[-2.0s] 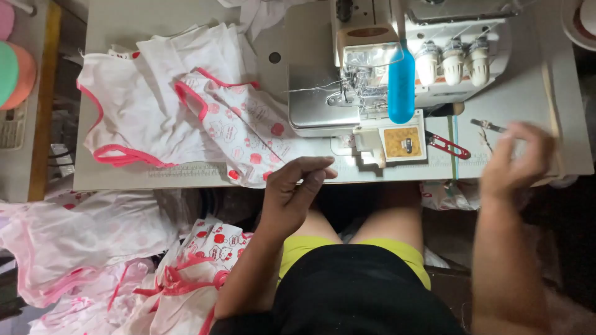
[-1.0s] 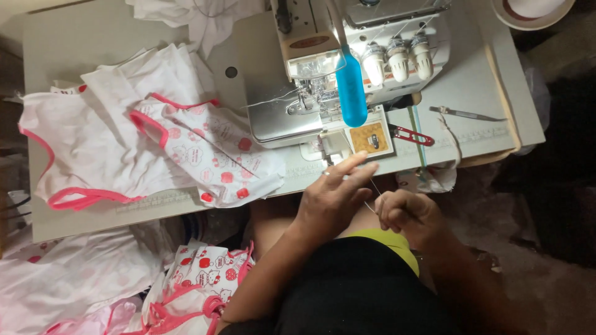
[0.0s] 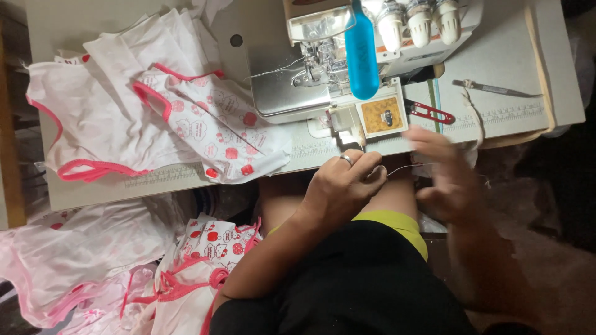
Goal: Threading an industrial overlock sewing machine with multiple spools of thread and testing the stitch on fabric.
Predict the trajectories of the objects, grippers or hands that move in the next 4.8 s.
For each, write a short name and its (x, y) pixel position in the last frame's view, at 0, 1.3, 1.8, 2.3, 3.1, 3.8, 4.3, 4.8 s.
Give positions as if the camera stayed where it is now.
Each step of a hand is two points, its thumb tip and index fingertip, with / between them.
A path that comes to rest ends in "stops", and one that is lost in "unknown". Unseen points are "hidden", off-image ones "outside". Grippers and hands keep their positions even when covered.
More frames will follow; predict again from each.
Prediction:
metal tweezers with cloth tie: (494, 89) (494, 89) (494, 89) (494, 89) (494, 89) (540, 102) (478, 119) (490, 104)
white thread strand: (402, 168) (351, 160) (360, 159) (348, 164) (376, 171) (396, 168) (398, 171) (386, 166)
left hand: (377, 163)/(375, 174) (330, 143)/(340, 151) (364, 161)/(361, 161) (333, 143)/(334, 173) (348, 155)/(349, 162) (347, 141)/(347, 145) (340, 145)/(341, 149) (339, 142)/(342, 145)
right hand: (418, 199)/(413, 146) (360, 167)/(363, 172) (358, 167)/(364, 178) (358, 169)/(362, 180) (445, 107)/(444, 114) (524, 112)/(502, 112) (496, 98)/(468, 111) (493, 151)/(490, 186)

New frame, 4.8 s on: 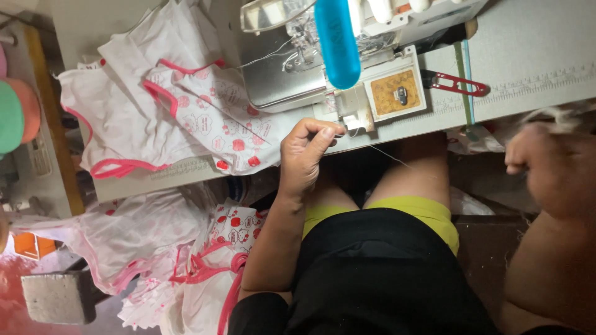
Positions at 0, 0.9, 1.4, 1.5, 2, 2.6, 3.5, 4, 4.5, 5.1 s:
metal tweezers with cloth tie: (525, 68) (565, 30) (586, 36) (567, 29) (540, 30) (533, 11) (542, 6) (520, 20) (512, 29) (497, 45)
left hand: (331, 130)/(335, 132) (329, 128)/(331, 131) (327, 131)/(329, 134) (326, 133)/(329, 136) (329, 139)/(331, 139) (330, 144)/(332, 147) (508, 152)/(511, 140) (481, 208)/(483, 193) (366, 153)/(362, 157) (268, 77)/(261, 57)
right hand: (525, 128)/(521, 171) (573, 42)/(565, 31) (573, 34)/(567, 23) (581, 39)/(541, 44) (527, 24)/(521, 41) (511, 23)/(523, 12) (512, 20)/(522, 9) (497, 25)/(513, 14) (512, 38)/(500, 58) (345, 59)/(345, 71)

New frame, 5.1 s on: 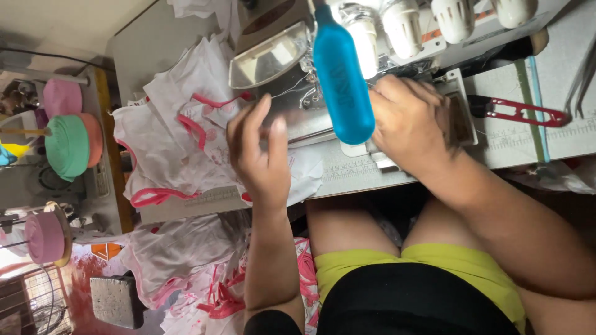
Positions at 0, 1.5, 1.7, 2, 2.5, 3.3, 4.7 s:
white needle thread tails: (287, 90) hidden hidden (300, 86) (301, 86) (294, 92) (276, 97)
left hand: (278, 120)/(269, 101) (285, 79)/(282, 73) (284, 80)/(288, 80) (284, 83)/(289, 86) (283, 86)/(288, 87) (287, 99)/(292, 107) (244, 117)/(244, 118)

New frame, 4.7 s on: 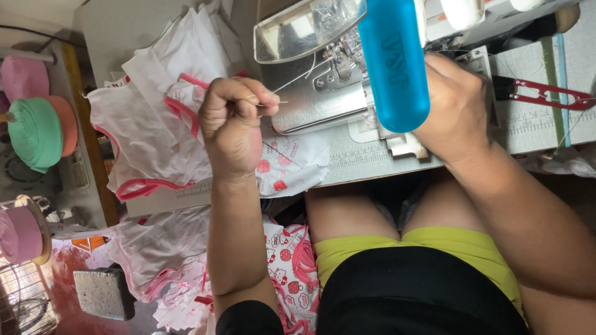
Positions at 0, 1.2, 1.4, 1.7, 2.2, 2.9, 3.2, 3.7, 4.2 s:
white thread strand: hidden hidden hidden hidden (405, 126) (426, 169) (396, 162) (406, 128) (445, 125)
white needle thread tails: (298, 78) (292, 79) (292, 79) (292, 79) (329, 68) (300, 79) stops
left hand: (250, 102)/(248, 103) (135, 125)/(115, 121) (127, 124)/(93, 116) (285, 80)/(284, 55) (299, 66)/(300, 73) (420, 169)/(410, 154) (378, 161)/(375, 176) (396, 140)/(396, 163) (389, 196)/(368, 184)
right hand: (421, 85)/(431, 105) (384, 77)/(407, 93) (371, 80)/(403, 92) (367, 87)/(394, 93) (393, 154)/(419, 162) (429, 185)/(433, 184) (480, 161)/(463, 169) (396, 155)/(403, 164) (530, 133)/(508, 147)

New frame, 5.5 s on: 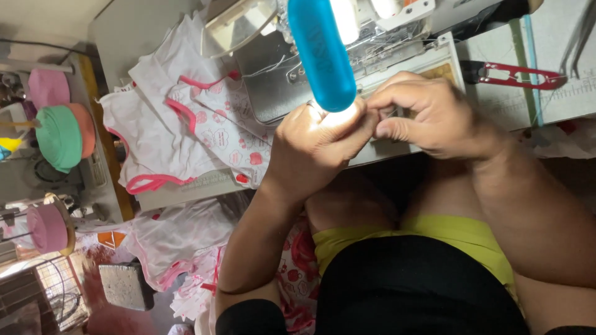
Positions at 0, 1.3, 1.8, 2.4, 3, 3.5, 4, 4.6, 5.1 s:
metal tweezers with cloth tie: (577, 42) (577, 42) (578, 61) (578, 77) (433, 142) (419, 146) (413, 153) (428, 90) (425, 95)
white thread strand: (371, 104) (375, 106) (373, 96) (377, 92) hidden hidden hidden hidden hidden
left hand: (370, 119)/(362, 114) (368, 104)/(372, 113) (352, 90)/(324, 122) (348, 91)/(346, 104) (335, 92)/(344, 97) (331, 91)/(342, 94) (331, 89)/(341, 92) (283, 88)/(292, 79) (285, 89)/(292, 79)
right hand: (375, 136)/(364, 110) (371, 113)/(379, 111) outside outside (384, 126)/(376, 105) (380, 129)/(398, 122) (370, 124)/(381, 123) (369, 65)/(387, 68) (362, 71)/(381, 73)

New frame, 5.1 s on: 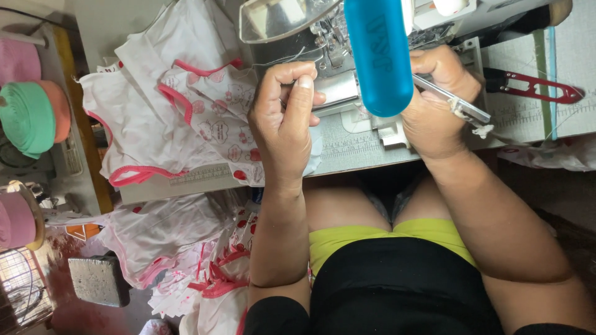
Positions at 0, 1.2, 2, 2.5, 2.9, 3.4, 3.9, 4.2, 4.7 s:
metal tweezers with cloth tie: (452, 100) (438, 103) (497, 161) hidden hidden hidden hidden hidden hidden
white thread strand: hidden hidden (398, 137) (396, 137) (420, 180) (397, 117) (413, 115) (408, 114) (426, 108)
left hand: (303, 81)/(311, 71) (303, 84)/(313, 76) (407, 164)/(411, 154) (400, 186)/(406, 180) (423, 213)/(430, 203) (359, 140)/(358, 144) (353, 143)/(354, 132) (357, 116)/(348, 113) (356, 108)/(352, 117)
right hand: (381, 68)/(402, 72) (385, 59)/(394, 72) (525, 169)/(533, 158) (572, 77)/(565, 76) (410, 135)/(401, 131) (408, 156)/(402, 154) (419, 144)/(414, 139) (418, 146)/(414, 140) (435, 129)/(430, 128)

